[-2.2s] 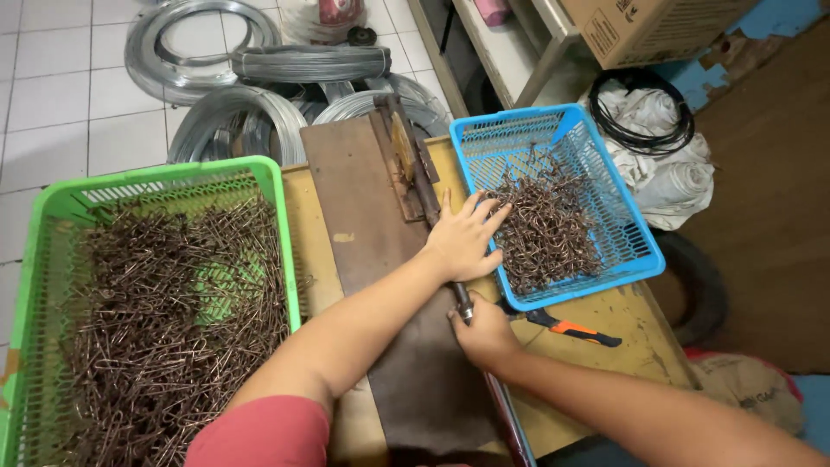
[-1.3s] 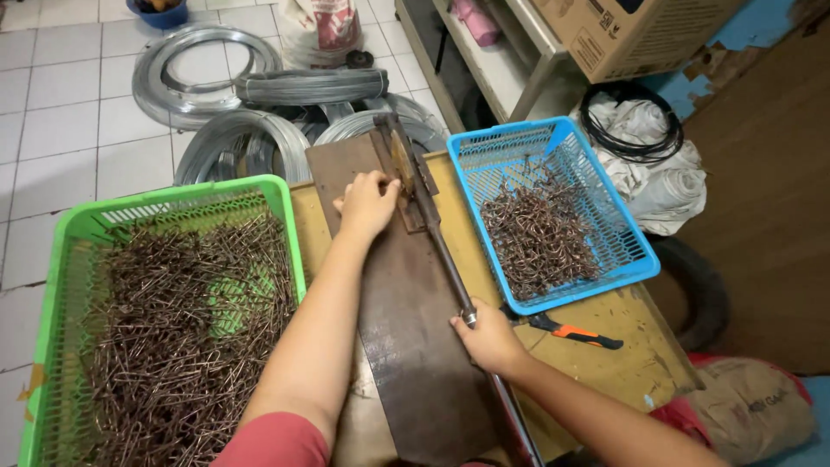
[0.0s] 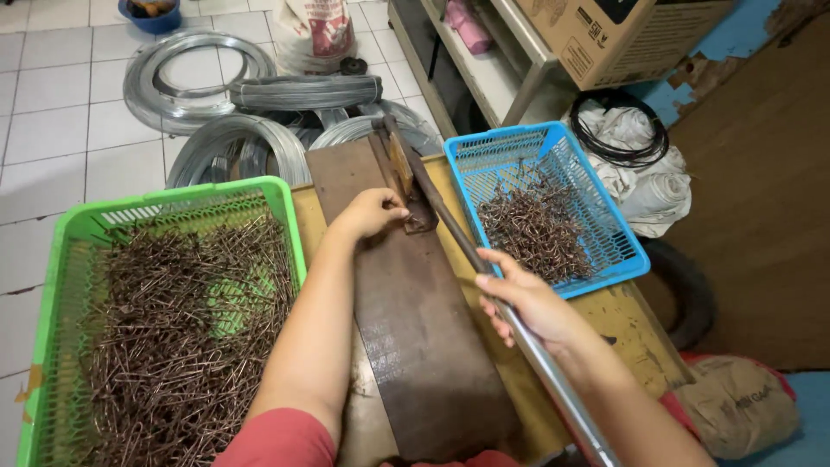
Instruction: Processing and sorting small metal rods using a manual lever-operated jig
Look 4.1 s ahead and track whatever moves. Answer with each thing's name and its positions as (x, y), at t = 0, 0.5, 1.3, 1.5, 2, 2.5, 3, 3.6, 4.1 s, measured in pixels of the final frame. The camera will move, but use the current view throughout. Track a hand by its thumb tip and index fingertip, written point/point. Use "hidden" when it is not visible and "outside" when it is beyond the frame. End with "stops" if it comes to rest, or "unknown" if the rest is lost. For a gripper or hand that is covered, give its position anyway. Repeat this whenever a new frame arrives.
long steel jig lever: (479, 265) (464, 291) (464, 289) (466, 293) (463, 295) (458, 296) (459, 293) (459, 279) (463, 281)
small bent copper-colored rod: (409, 213) (400, 195) (384, 190) (381, 192) (452, 274) hidden hidden hidden hidden
left hand: (406, 213)/(405, 211) (402, 182)/(399, 183) (372, 163)/(392, 168) (375, 170)/(387, 168) (449, 282)/(465, 274) (490, 250)/(490, 225) (425, 282)/(431, 263) (240, 305)/(248, 286) (249, 297)/(267, 278)
right hand: (479, 277)/(475, 257) (457, 315)/(460, 291) (456, 312)/(459, 299) (457, 313)/(460, 300) (450, 313)/(451, 298) (446, 313)/(450, 296) (448, 309)/(456, 280) (452, 301)/(456, 269) (455, 303)/(459, 271)

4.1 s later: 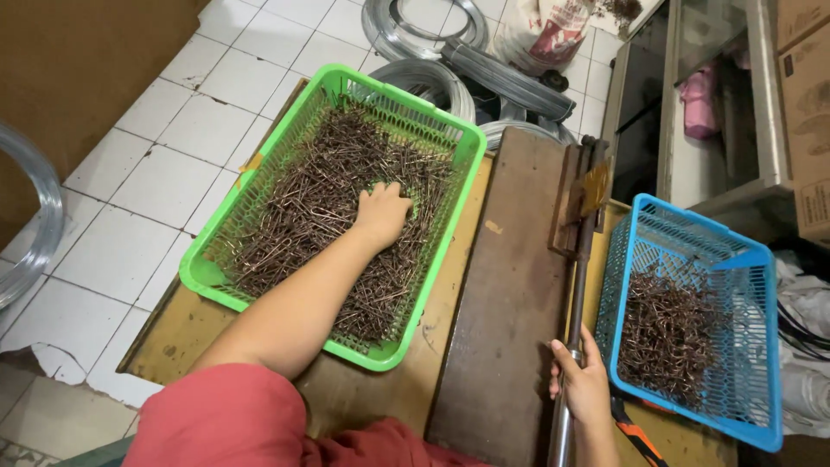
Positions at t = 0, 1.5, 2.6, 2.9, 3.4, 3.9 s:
long steel jig lever: (575, 331) (574, 328) (574, 331) (574, 330) (568, 329) (622, 301)
small bent copper-colored rod: hidden hidden (412, 192) (403, 180) (426, 173) (523, 190)
left hand: (390, 214)/(410, 210) (408, 195)/(416, 184) (416, 202)/(420, 193) (414, 191)/(409, 185) (436, 182)/(429, 176) (537, 189)/(525, 183)
right hand: (555, 343)/(574, 320) (555, 343)/(577, 319) (555, 342)/(576, 320) (555, 343)/(577, 320) (557, 342)/(578, 318) (615, 329)/(621, 296)

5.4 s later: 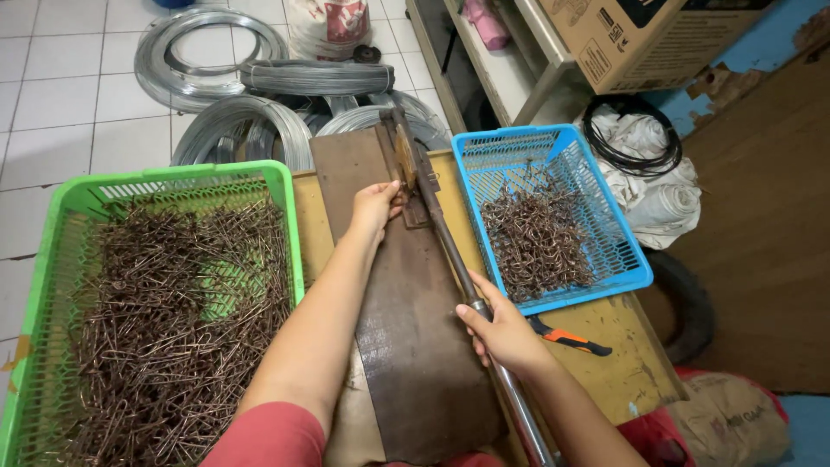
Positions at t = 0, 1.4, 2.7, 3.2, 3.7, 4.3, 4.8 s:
long steel jig lever: (467, 285) (465, 287) (463, 294) (461, 286) (462, 286) (480, 260) (463, 288)
small bent copper-colored rod: (407, 185) (422, 180) (422, 180) (422, 180) (406, 184) (407, 203) (399, 177)
left hand: (399, 181)/(399, 185) (506, 255)/(508, 218) (503, 260)/(514, 213) (403, 191)/(387, 167) (398, 183)/(398, 183) (407, 207)/(407, 203) (395, 168)/(396, 167)
right hand: (461, 309)/(468, 272) (451, 311)/(460, 307) (457, 315)/(465, 319) (454, 318)/(462, 323) (463, 304)/(467, 290) (487, 263)/(482, 251) (455, 306)/(462, 287)

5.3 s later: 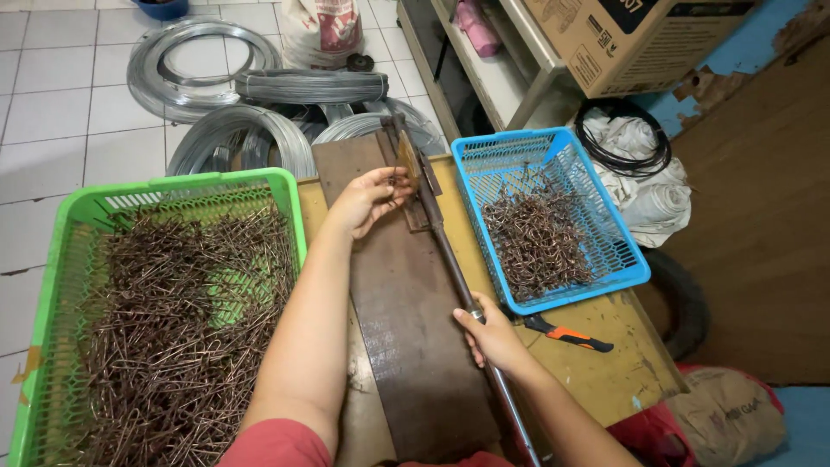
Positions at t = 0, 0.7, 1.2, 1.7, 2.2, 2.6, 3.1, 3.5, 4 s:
long steel jig lever: (466, 294) (467, 293) (464, 298) (457, 315) (465, 278) stops
left hand: (394, 188)/(404, 169) (410, 196)/(416, 185) (509, 261)/(507, 230) (488, 300)/(490, 274) (227, 249)/(223, 242) (280, 269)/(268, 257) (266, 246)/(245, 243) (261, 255)/(261, 242) (285, 252)/(266, 256)
right hand: (456, 312)/(460, 297) (458, 312)/(461, 299) (453, 313)/(455, 300) (448, 313)/(451, 331) (455, 300)/(459, 294) (461, 301)/(459, 289) (461, 297)/(465, 292) (458, 300)/(456, 286) (459, 299)/(457, 288)

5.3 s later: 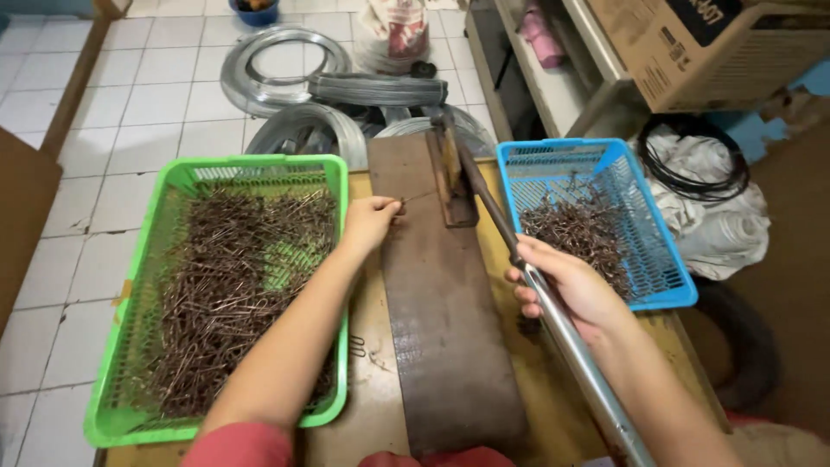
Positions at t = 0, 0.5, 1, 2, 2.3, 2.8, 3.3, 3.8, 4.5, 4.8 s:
long steel jig lever: (511, 241) (504, 234) (496, 243) (496, 272) (492, 281) (486, 282) (489, 281) (492, 287) stops
small bent copper-colored rod: (414, 198) (422, 187) (436, 188) (441, 186) (446, 183) (447, 184) (454, 182) stops
left hand: (400, 206)/(399, 203) (411, 191)/(415, 196) (427, 192)/(430, 195) (432, 188)/(438, 192) (434, 185)/(440, 190) (436, 186)/(441, 189) (438, 165)/(430, 149) (538, 257)/(540, 226) (530, 261)/(541, 229) (531, 262)/(542, 229)
right hand: (519, 248)/(504, 236) (510, 243)/(500, 237) (497, 252)/(491, 243) (495, 286)/(492, 267) (491, 294)/(492, 272) (482, 296)/(489, 270) (485, 293)/(492, 267) (483, 294)/(494, 278) (480, 311)/(489, 304) (481, 313)/(489, 307)

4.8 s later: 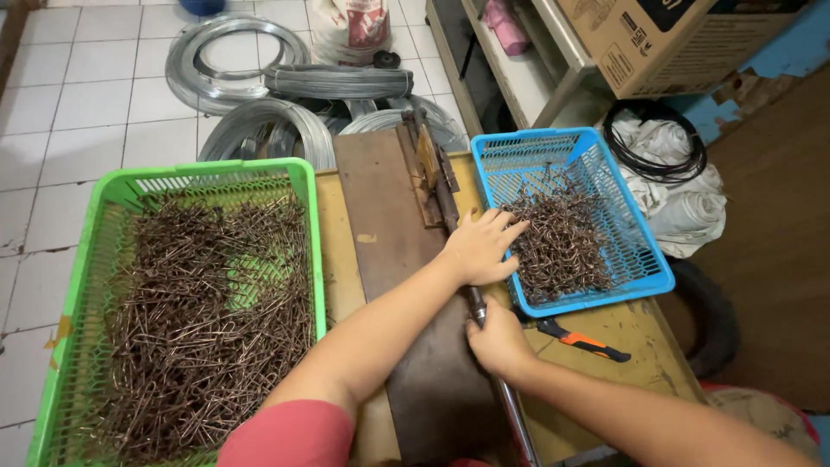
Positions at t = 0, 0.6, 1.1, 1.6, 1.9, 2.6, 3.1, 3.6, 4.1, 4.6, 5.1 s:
long steel jig lever: (473, 296) (475, 298) (475, 297) (475, 296) (475, 297) (496, 261) (492, 272) (472, 297) stops
small bent copper-colored rod: (432, 183) (432, 183) (432, 183) (426, 185) (421, 185) (419, 189) (427, 192) (433, 186) (536, 239) hidden hidden
left hand: (516, 261)/(525, 226) (517, 264)/(527, 225) (515, 267)/(526, 229) (417, 188)/(410, 168) (411, 183)/(411, 179) (409, 190)/(411, 186) (418, 194)/(423, 189) (419, 187)/(421, 183) (516, 229)/(518, 225) (518, 294)/(526, 281) (287, 229)/(266, 222)
right hand: (469, 319)/(475, 311) (470, 319)/(475, 311) (471, 317)/(474, 309) (461, 324)/(468, 296) (461, 325)/(473, 281) (501, 283)/(500, 241) (487, 305)/(491, 257) (465, 321)/(476, 276) (464, 315)/(465, 278) (459, 301)/(469, 299) (461, 318)/(463, 271)

